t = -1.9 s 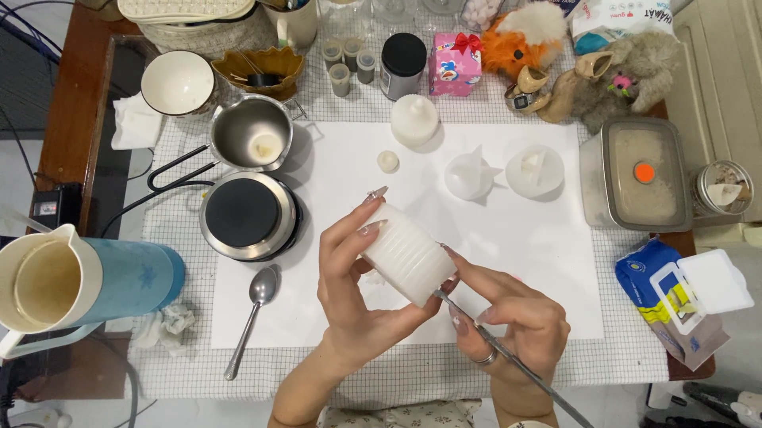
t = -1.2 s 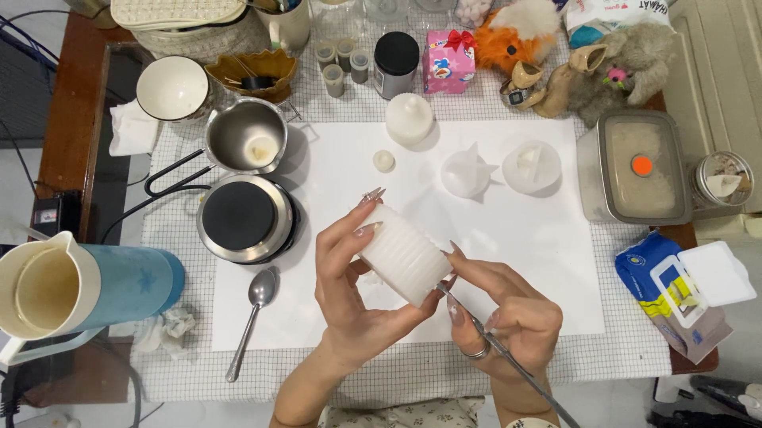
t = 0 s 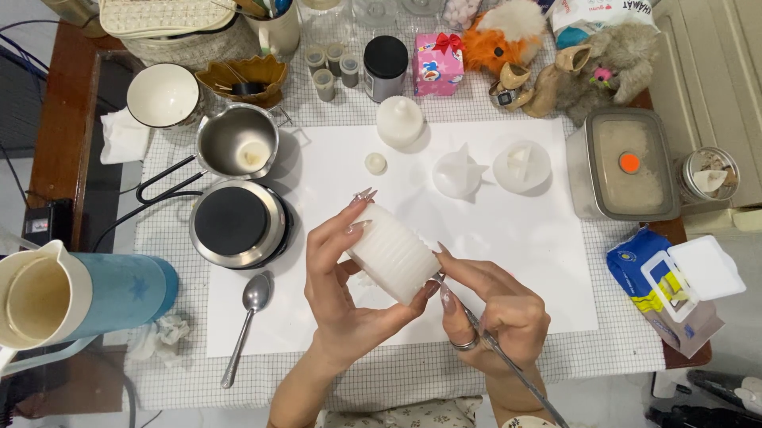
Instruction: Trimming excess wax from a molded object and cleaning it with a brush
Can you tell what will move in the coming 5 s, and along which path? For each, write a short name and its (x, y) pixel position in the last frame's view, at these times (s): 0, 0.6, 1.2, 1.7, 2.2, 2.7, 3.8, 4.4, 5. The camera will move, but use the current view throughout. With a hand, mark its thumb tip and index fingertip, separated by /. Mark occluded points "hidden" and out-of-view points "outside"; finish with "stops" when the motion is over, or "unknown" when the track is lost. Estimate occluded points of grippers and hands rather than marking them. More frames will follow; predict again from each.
white ribbed wax cup: (392, 253) (387, 260) (381, 238) (369, 250) (366, 263) (359, 275) (394, 309) (359, 287) (383, 305)
metal carving tool: (500, 352) (513, 340) (523, 330) (552, 329) (493, 314) (476, 304) (489, 288) (485, 312) (490, 312)
left hand: (434, 282)/(359, 231) (432, 294)/(353, 231) (409, 283)/(366, 196) (340, 295)/(370, 187) (307, 276)/(381, 200) (301, 297)/(377, 213) (351, 344)/(407, 249) (280, 333)/(380, 226) (319, 349)/(402, 246)
right hand: (450, 292)/(495, 330) (456, 273)/(502, 319) (484, 301)/(481, 265) (487, 314)/(476, 288) (454, 320)/(462, 301) (451, 321)/(455, 303) (441, 311)/(452, 305) (465, 330)/(465, 314) (449, 334)/(448, 318)

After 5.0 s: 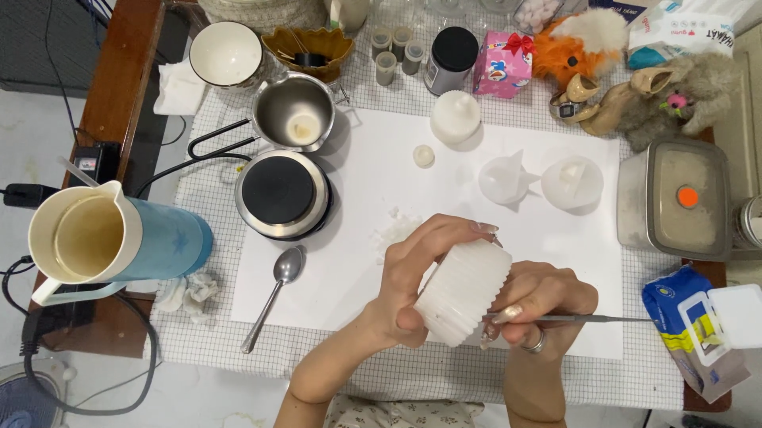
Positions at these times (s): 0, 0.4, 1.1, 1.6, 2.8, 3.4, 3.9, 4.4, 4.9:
white ribbed wax cup: (462, 291) (466, 285) (431, 257) (448, 238) (449, 234) (422, 211) (425, 215) (471, 233) (487, 279)
metal carving tool: (560, 317) (567, 314) (604, 303) (582, 272) (500, 281) (572, 285) (552, 331) (647, 312) (658, 346)
left hand: (401, 324)/(479, 236) (414, 326)/(476, 233) (363, 239)/(442, 202) (385, 206)/(467, 180) (436, 287)/(439, 166) (381, 238)/(430, 159) (379, 227)/(404, 142) (434, 243)/(451, 173) (498, 349)/(485, 195)
right hand: (513, 332)/(509, 317) (500, 317)/(503, 308) (595, 311)/(604, 259) (524, 302)/(562, 238) (459, 293)/(462, 272) (544, 277)/(574, 253) (568, 357)/(548, 299) (593, 314)/(601, 296) (625, 356)/(588, 318)

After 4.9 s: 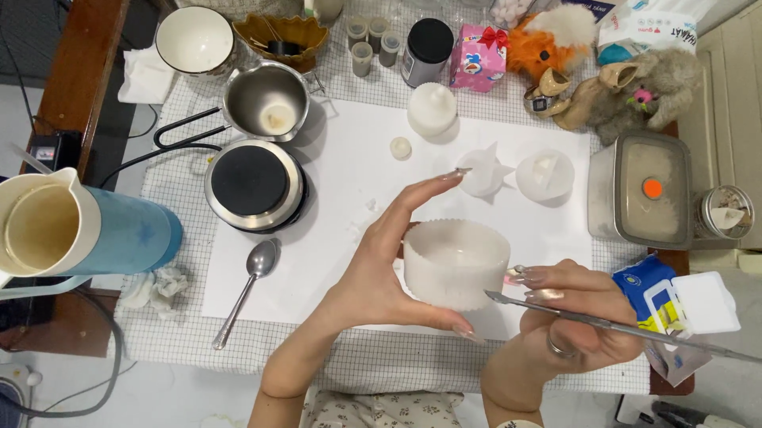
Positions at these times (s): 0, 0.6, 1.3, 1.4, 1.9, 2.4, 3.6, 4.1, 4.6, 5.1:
white ribbed wax cup: (456, 264) (444, 260) (413, 281) (413, 282) (417, 288) (419, 290) (421, 292) (427, 293) (388, 265) (370, 251)
metal carving tool: (619, 326) (578, 350) (544, 360) (546, 361) (498, 362) (484, 355) (483, 345) (487, 345) (452, 350) (471, 328)
left hand: (467, 333)/(455, 182) (461, 319)/(448, 205) (451, 331)/(424, 254) (454, 328)/(422, 260) (455, 340)/(419, 273) (458, 342)/(424, 275) (402, 335)/(429, 282) (425, 306)/(437, 282) (386, 285)/(397, 252) (401, 291)/(366, 225)
right hand: (588, 336)/(556, 302) (527, 340)/(524, 315) (507, 352)/(499, 330) (512, 350)/(502, 331) (483, 371)/(493, 353) (471, 361)/(480, 348) (484, 373)/(491, 357) (484, 365)/(492, 353) (457, 304)/(429, 318) (477, 331)/(500, 313)

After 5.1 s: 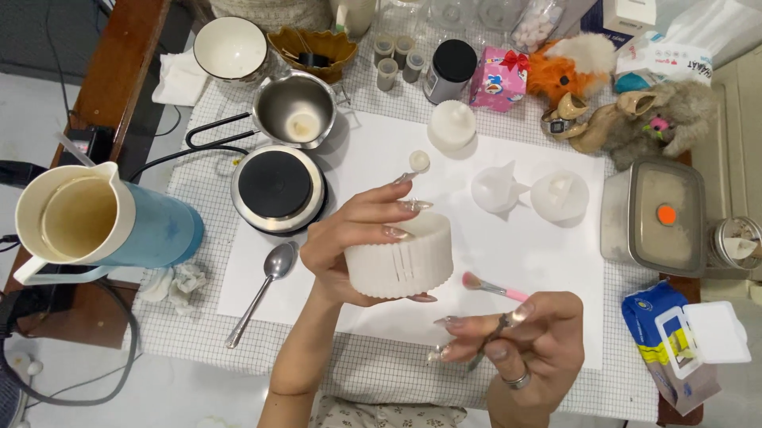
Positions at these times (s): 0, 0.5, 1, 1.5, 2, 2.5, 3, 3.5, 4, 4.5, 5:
white ribbed wax cup: (399, 258) (417, 252) (411, 257) (417, 271) (436, 257) (426, 263) (417, 244) (418, 239) (469, 264) (493, 280) (440, 226)
metal carving tool: (491, 340) (459, 317) (450, 322) (456, 322) (465, 312) (441, 311) (432, 309) (430, 307) (451, 318) (456, 309) (453, 292)
left hand: (426, 299)/(397, 233) (403, 279)/(410, 220) (408, 283)/(421, 257) (416, 301)/(437, 274) (428, 330)/(449, 264) (427, 306)/(427, 289) (407, 285)/(405, 275) (414, 278)/(404, 217) (424, 279)/(458, 191) (425, 218)/(530, 238) (428, 266)/(452, 166)
right hand: (496, 343)/(520, 328) (457, 326)/(465, 308) (456, 337)/(452, 312) (469, 330)/(459, 311) (473, 315)/(465, 305) (452, 323)/(449, 309) (442, 319)/(434, 301) (441, 312)/(432, 301) (453, 324)/(453, 315) (461, 319)/(457, 298) (458, 301)/(446, 283)

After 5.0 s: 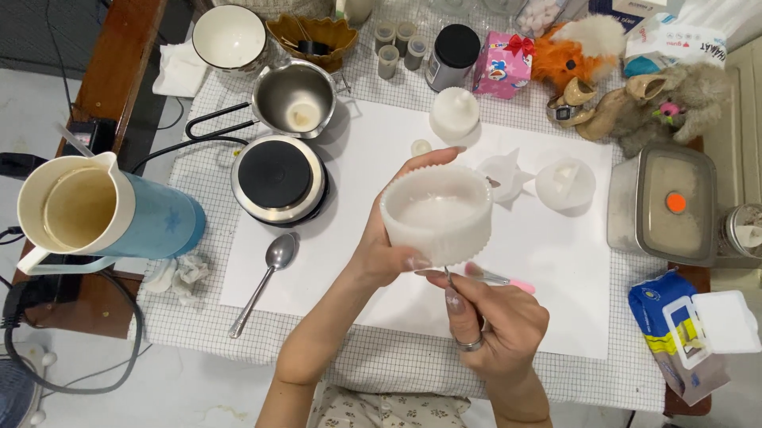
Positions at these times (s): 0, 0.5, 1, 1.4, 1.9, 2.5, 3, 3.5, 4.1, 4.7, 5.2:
white ribbed wax cup: (437, 216) (428, 217) (417, 223) (413, 226) (412, 232) (407, 241) (403, 242) (417, 245) (398, 232) (402, 214) (418, 197)
metal carving tool: (451, 284) (450, 291) (446, 288) (450, 290) (448, 299) (440, 301) (437, 302) (475, 270) (437, 279) (439, 273) (431, 256)
left hand: (423, 257)/(450, 155) (429, 266)/(428, 142) (429, 264)/(409, 152) (439, 283)/(394, 156) (436, 301)/(396, 161) (431, 306)/(377, 134) (427, 306)/(392, 146) (400, 298)/(362, 120) (386, 237)/(398, 131) (392, 229)/(378, 124) (379, 191)/(403, 153)
right hand: (456, 293)/(445, 275) (455, 294)/(443, 276) (453, 296)/(437, 280) (452, 294)/(444, 285) (449, 305)/(439, 296) (447, 310)/(435, 302) (450, 312)/(435, 301) (473, 281)/(517, 247) (444, 290)/(450, 233) (445, 286)/(450, 235) (436, 264)/(445, 228)

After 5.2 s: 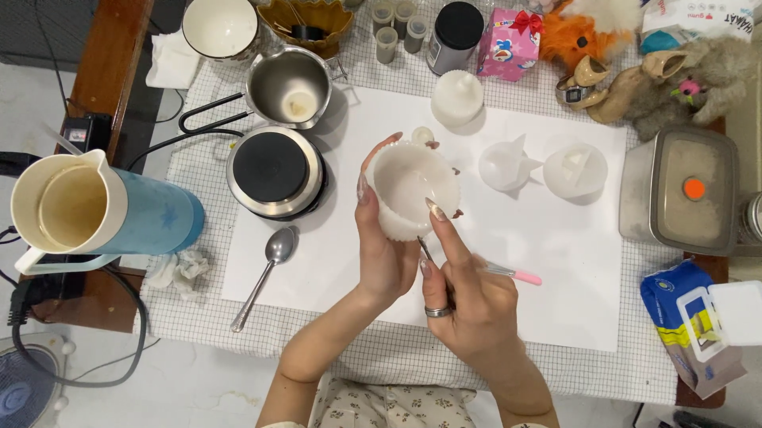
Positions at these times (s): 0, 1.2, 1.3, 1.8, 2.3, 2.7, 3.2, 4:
white ribbed wax cup: (412, 190) (416, 201) stops
metal carving tool: (426, 252) (445, 249) (446, 249) (450, 248) (453, 251) stops
left hand: (369, 186)/(396, 143) (398, 216)/(387, 163) (399, 219)/(386, 164) (403, 220)/(392, 164) stops
right hand: (432, 260)/(441, 223) (456, 257)/(456, 227) (455, 256)/(458, 225) (460, 256)/(461, 229) (461, 256)/(462, 231) stops

